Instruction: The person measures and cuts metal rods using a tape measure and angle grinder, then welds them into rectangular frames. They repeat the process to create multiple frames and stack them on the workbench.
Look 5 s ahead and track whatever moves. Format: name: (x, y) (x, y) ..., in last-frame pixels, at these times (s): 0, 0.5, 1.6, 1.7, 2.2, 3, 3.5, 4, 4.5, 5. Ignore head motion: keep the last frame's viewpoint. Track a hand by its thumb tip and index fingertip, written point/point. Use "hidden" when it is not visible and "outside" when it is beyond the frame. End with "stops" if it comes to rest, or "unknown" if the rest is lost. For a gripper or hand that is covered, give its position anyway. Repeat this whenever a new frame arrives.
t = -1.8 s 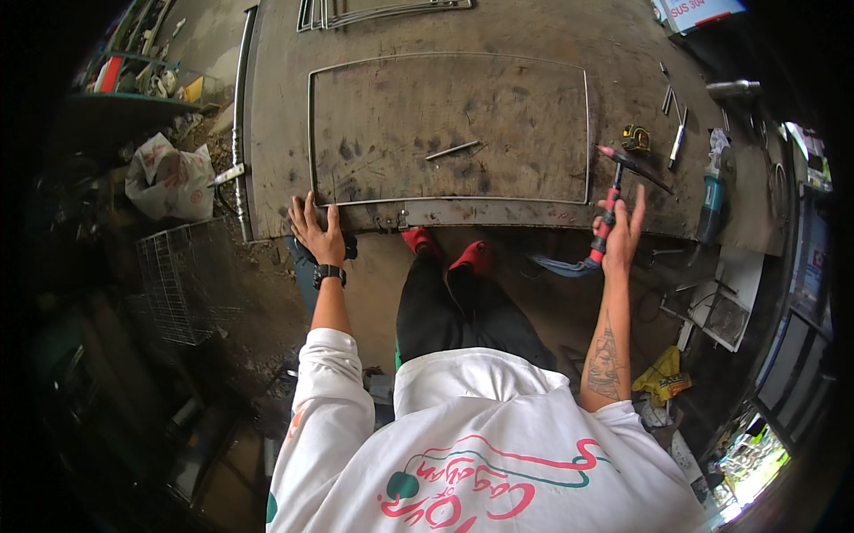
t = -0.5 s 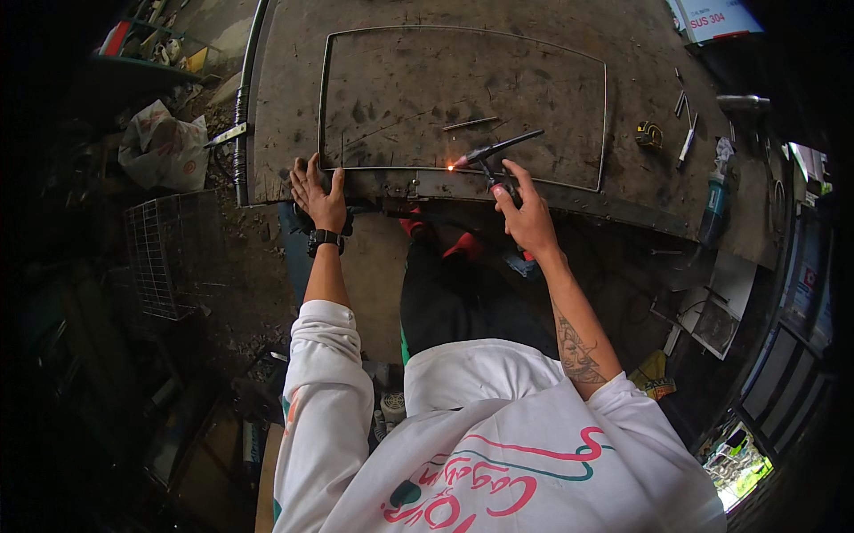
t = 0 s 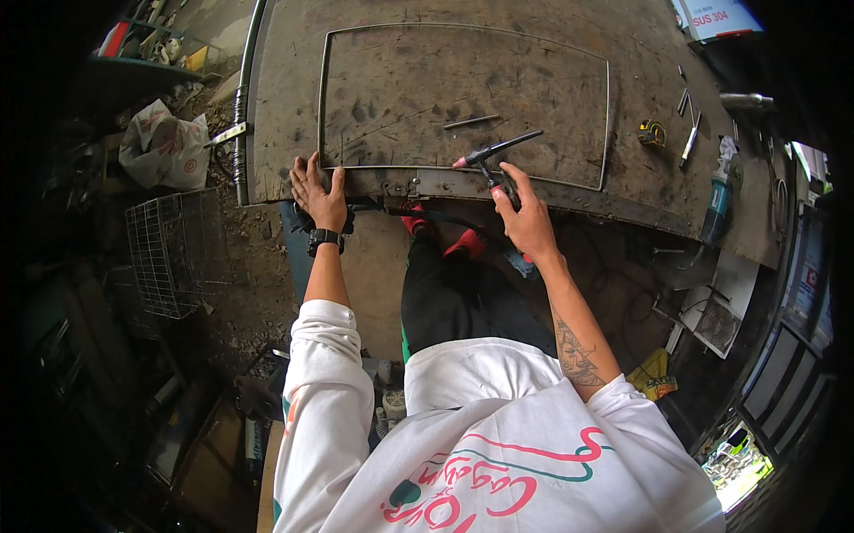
red and black welding torch: (502, 191) (503, 193) (643, 212) (650, 200) (658, 196) stops
rectangular metal rod frame: (464, 100) (464, 100) (474, 100) (466, 88) (423, 59) (537, 97) (528, 33) (505, 56) outside outside
left hand: (340, 168)/(315, 152) (339, 169)/(314, 153) (326, 168)/(324, 161) (289, 155)/(291, 148) (258, 53)/(265, 62) (438, 173)/(445, 163) (443, 149)/(453, 151) (403, 125)/(414, 129) (381, 21)/(385, 23) outside
right hand: (497, 192)/(504, 164) (497, 194)/(506, 164) (651, 195)/(662, 207) (643, 179)/(660, 186) (640, 98)/(621, 92) (607, 167)/(595, 167) (630, 119)/(617, 125) (582, 109)/(573, 111) outside/(542, 4) outside

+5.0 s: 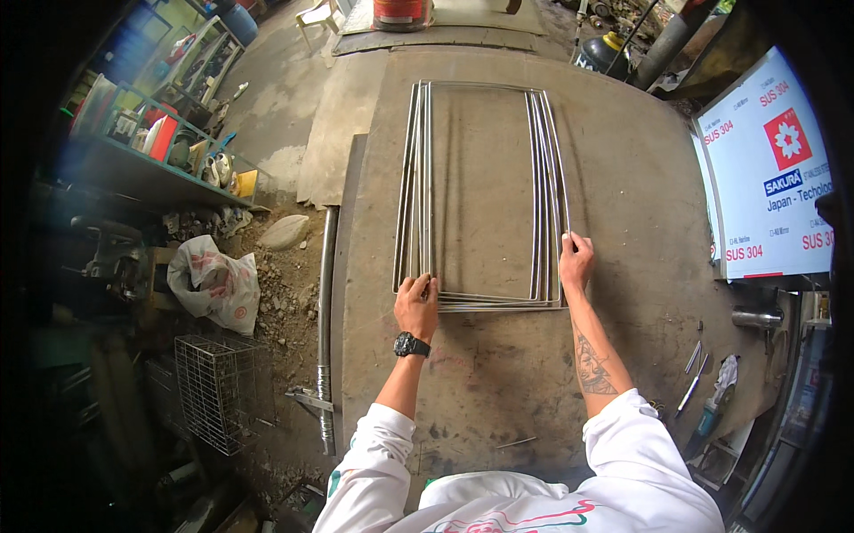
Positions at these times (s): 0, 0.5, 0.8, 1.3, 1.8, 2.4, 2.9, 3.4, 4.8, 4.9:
rectangular metal rod frame: (494, 196) (487, 196) (488, 194) (496, 207) (507, 236) (531, 334) (561, 406) (534, 373) hidden hidden
left hand: (433, 280)/(428, 276) (420, 286)/(416, 279) (417, 286)/(411, 281) (424, 304)/(418, 301) (429, 328)/(432, 328) (446, 399)/(455, 400) (512, 475)/(522, 469) (507, 448)/(507, 437) (417, 267)/(395, 253) (416, 270)/(396, 250)
right hand: (566, 234)/(569, 232) (552, 241)/(558, 235) (550, 242)/(557, 243) (561, 257)/(562, 258) (574, 284)/(572, 288) (586, 375)/(577, 374) (574, 441)/(566, 426) (595, 419)/(586, 424) (532, 275)/(544, 267) (522, 282)/(539, 260)

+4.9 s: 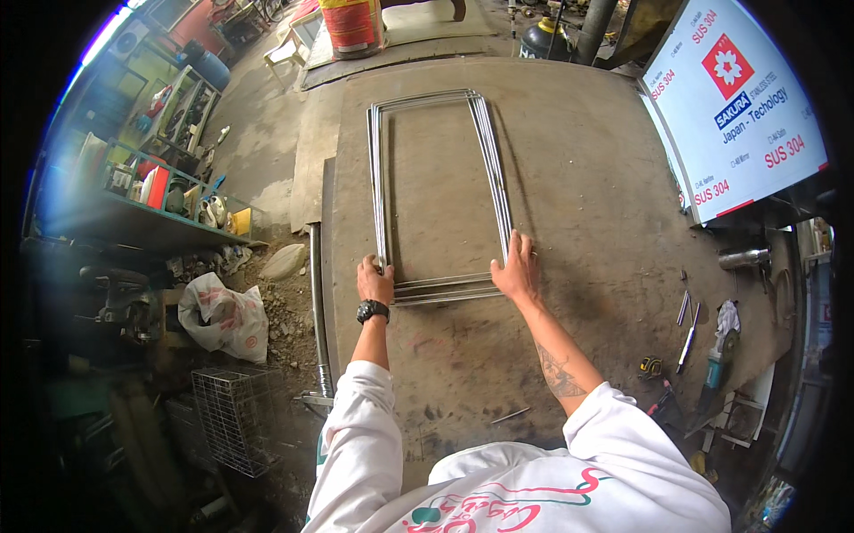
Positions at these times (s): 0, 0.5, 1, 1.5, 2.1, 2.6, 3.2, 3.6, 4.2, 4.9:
stack of rectangular metal rod frames: (438, 195) (442, 191) (447, 213) (449, 212) (570, 290) outside outside outside stops
left hand: (395, 269)/(375, 254) (422, 297)/(422, 287) (432, 326)/(433, 310) (438, 327)/(425, 314) (379, 398)/(114, 337) unknown
right hand: (490, 263)/(504, 241) (484, 284)/(483, 283) (494, 313)/(493, 306) (483, 320)/(488, 306) unknown

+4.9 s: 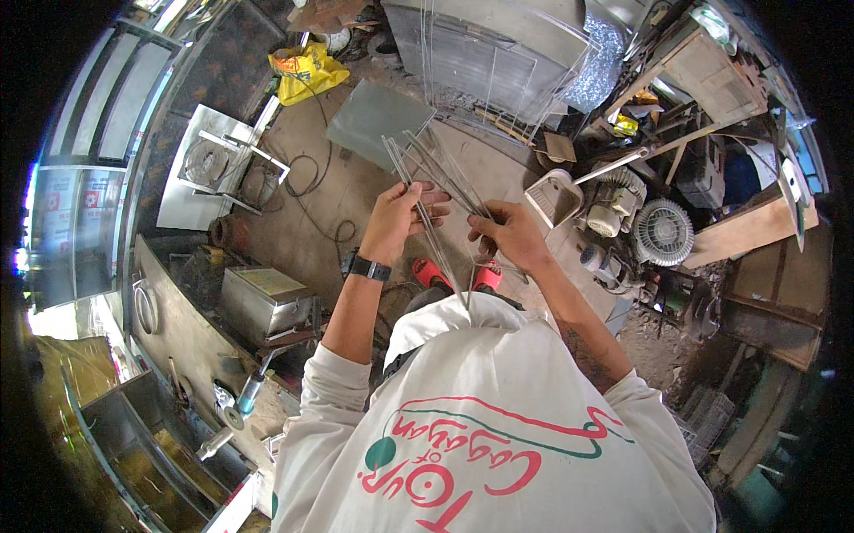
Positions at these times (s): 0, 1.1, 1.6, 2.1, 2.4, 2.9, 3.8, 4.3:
stack of rectangular metal rod frames: (447, 213) (452, 208) (448, 207) (454, 196) (460, 191) (454, 191) (436, 206) (430, 211)
left hand: (419, 183)/(432, 187) (428, 171)/(437, 166) (433, 171)/(436, 169) (403, 161)/(418, 162) (430, 164)/(436, 166) (442, 169)/(450, 169) (399, 177)/(410, 176) (424, 179)/(425, 178)
right hand: (471, 219)/(470, 227) (462, 213)/(463, 214) (459, 216)/(473, 218) (483, 186)/(485, 191) (484, 178)/(483, 179) (468, 187)/(467, 187) (462, 187)/(467, 196) (443, 211)/(446, 215)

